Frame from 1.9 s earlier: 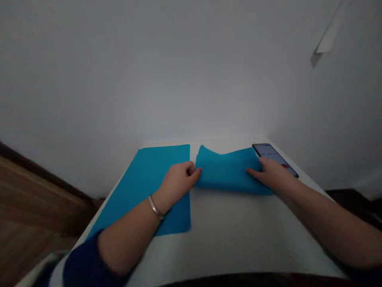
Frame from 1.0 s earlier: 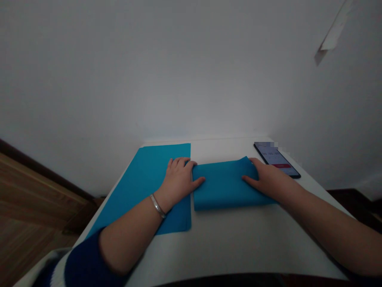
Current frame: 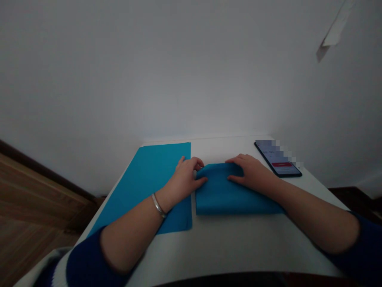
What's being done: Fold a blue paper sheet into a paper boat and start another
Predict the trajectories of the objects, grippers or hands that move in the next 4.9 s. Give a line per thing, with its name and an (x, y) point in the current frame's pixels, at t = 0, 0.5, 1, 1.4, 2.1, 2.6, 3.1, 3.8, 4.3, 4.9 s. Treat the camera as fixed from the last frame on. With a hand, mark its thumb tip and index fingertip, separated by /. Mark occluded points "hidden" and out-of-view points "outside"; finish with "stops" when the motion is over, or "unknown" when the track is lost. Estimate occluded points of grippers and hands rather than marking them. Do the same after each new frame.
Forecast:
folded blue paper sheet: (232, 188) (232, 193) (232, 193) (231, 193) (225, 181) (227, 183) (226, 180) (226, 182) (224, 182) (226, 178)
left hand: (204, 178)/(203, 167) (203, 167)/(203, 164) (201, 165)/(205, 161) (201, 164)/(205, 161) (193, 156)/(195, 155) (194, 160)/(196, 159) (192, 159)/(194, 157) (192, 162)/(196, 162) (190, 161)/(196, 158) (194, 164)/(200, 165)
right hand: (230, 177)/(226, 163) (232, 173)/(230, 171) (232, 170)/(229, 171) (232, 169)/(229, 170) (242, 161)/(237, 158) (245, 159)/(241, 157) (246, 157)/(244, 153) (244, 160)/(241, 160) (244, 162)/(239, 162) (245, 159)/(239, 160)

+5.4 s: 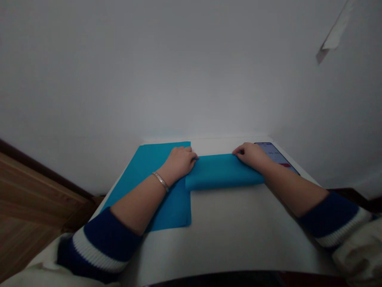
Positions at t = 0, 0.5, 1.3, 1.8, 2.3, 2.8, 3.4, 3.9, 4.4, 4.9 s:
left hand: (195, 160)/(197, 159) (200, 164)/(195, 157) (191, 155)/(194, 155) (192, 155)/(196, 154) (193, 157)/(197, 156) (200, 167)/(197, 156) (204, 168)/(207, 162) (211, 172)/(206, 161) (215, 182)/(207, 159) (216, 190)/(206, 158)
right hand: (238, 154)/(233, 156) (227, 160)/(232, 153) (239, 151)/(233, 151) (238, 151)/(232, 151) (232, 154)/(232, 154) (227, 161)/(229, 154) (220, 170)/(219, 157) (216, 176)/(219, 156) (216, 179)/(219, 155) (217, 187)/(221, 156)

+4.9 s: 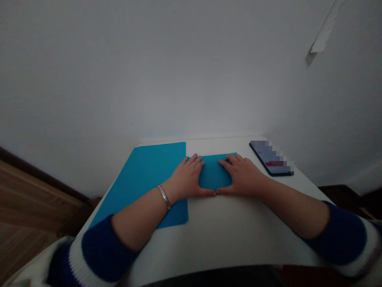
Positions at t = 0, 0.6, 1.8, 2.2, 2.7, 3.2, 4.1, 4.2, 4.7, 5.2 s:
folded blue paper sheet: (214, 173) (216, 175) (211, 163) (210, 164) (210, 167) (211, 169) (212, 168) (213, 168) (213, 170) (214, 165)
left hand: (215, 195)/(204, 163) (209, 199)/(204, 162) (210, 178)/(212, 164) (211, 183)/(212, 164) (199, 187)/(206, 172) (193, 191)/(201, 172) (207, 190)/(211, 172) (207, 189)/(212, 172) (207, 195)/(211, 175) (203, 180)/(210, 176)
right hand: (216, 193)/(219, 161) (233, 193)/(227, 164) (225, 179)/(215, 179) (227, 185)/(217, 186) (244, 182)/(240, 187) (249, 182)/(245, 186) (227, 189)/(220, 181) (227, 193)/(217, 184) (225, 196)/(214, 177) (228, 191)/(217, 176)

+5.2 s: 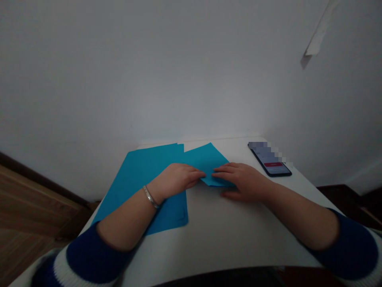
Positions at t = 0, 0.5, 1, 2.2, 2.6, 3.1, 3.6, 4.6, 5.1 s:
folded blue paper sheet: (210, 166) (219, 170) (221, 176) (219, 181) (218, 180) (214, 179) (214, 176) (217, 180) (215, 190)
left hand: (198, 181)/(205, 177) (198, 180)/(202, 177) (204, 183)/(196, 189) (198, 175)/(194, 167) (197, 168)/(196, 164) (196, 161)/(195, 158) (193, 159)/(193, 160) (192, 168)/(196, 167) (197, 165)/(200, 166)
right hand: (224, 193)/(213, 177) (226, 180)/(225, 178) (227, 169)/(228, 168) (223, 172)/(223, 170) (224, 168)/(223, 166) (224, 166)/(220, 162) (225, 165)/(221, 161) (226, 166)/(222, 166) (221, 173)/(218, 173)

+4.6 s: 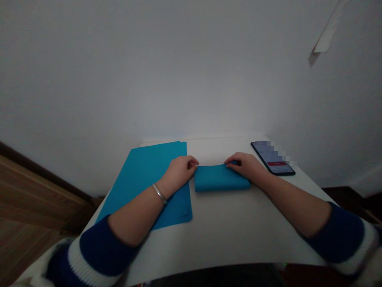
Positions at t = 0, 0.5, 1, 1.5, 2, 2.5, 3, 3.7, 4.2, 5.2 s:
folded blue paper sheet: (220, 178) (218, 187) (221, 185) (224, 170) (227, 173) (223, 181) (217, 175) stops
left hand: (195, 166)/(199, 165) (201, 163)/(203, 164) (204, 161)/(204, 158) (202, 160)/(199, 166) (203, 165)/(200, 162) (201, 164)/(203, 163) (194, 162)/(196, 163) (196, 166)/(197, 168) (205, 175)/(198, 169) (207, 182)/(199, 169)
right hand: (229, 165)/(224, 164) (224, 172)/(220, 172) (222, 168)/(221, 170) (229, 156)/(229, 159) (229, 161)/(228, 163) (218, 167)/(216, 168) (228, 162)/(223, 162) (230, 161)/(225, 161) (229, 161)/(225, 161) (218, 174)/(225, 165)

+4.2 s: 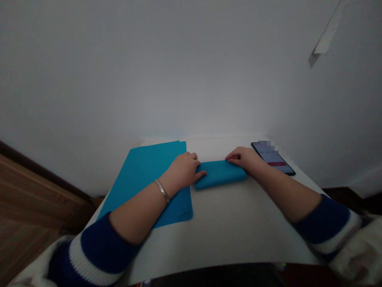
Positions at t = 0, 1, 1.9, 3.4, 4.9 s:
left hand: (206, 173)/(199, 168) (207, 180)/(199, 168) (212, 183)/(207, 164) (200, 194)/(208, 168) (208, 191)/(209, 166)
right hand: (229, 160)/(226, 160) (218, 173)/(226, 163) (213, 180)/(211, 169) (241, 185)/(241, 173) (219, 189)/(227, 177)

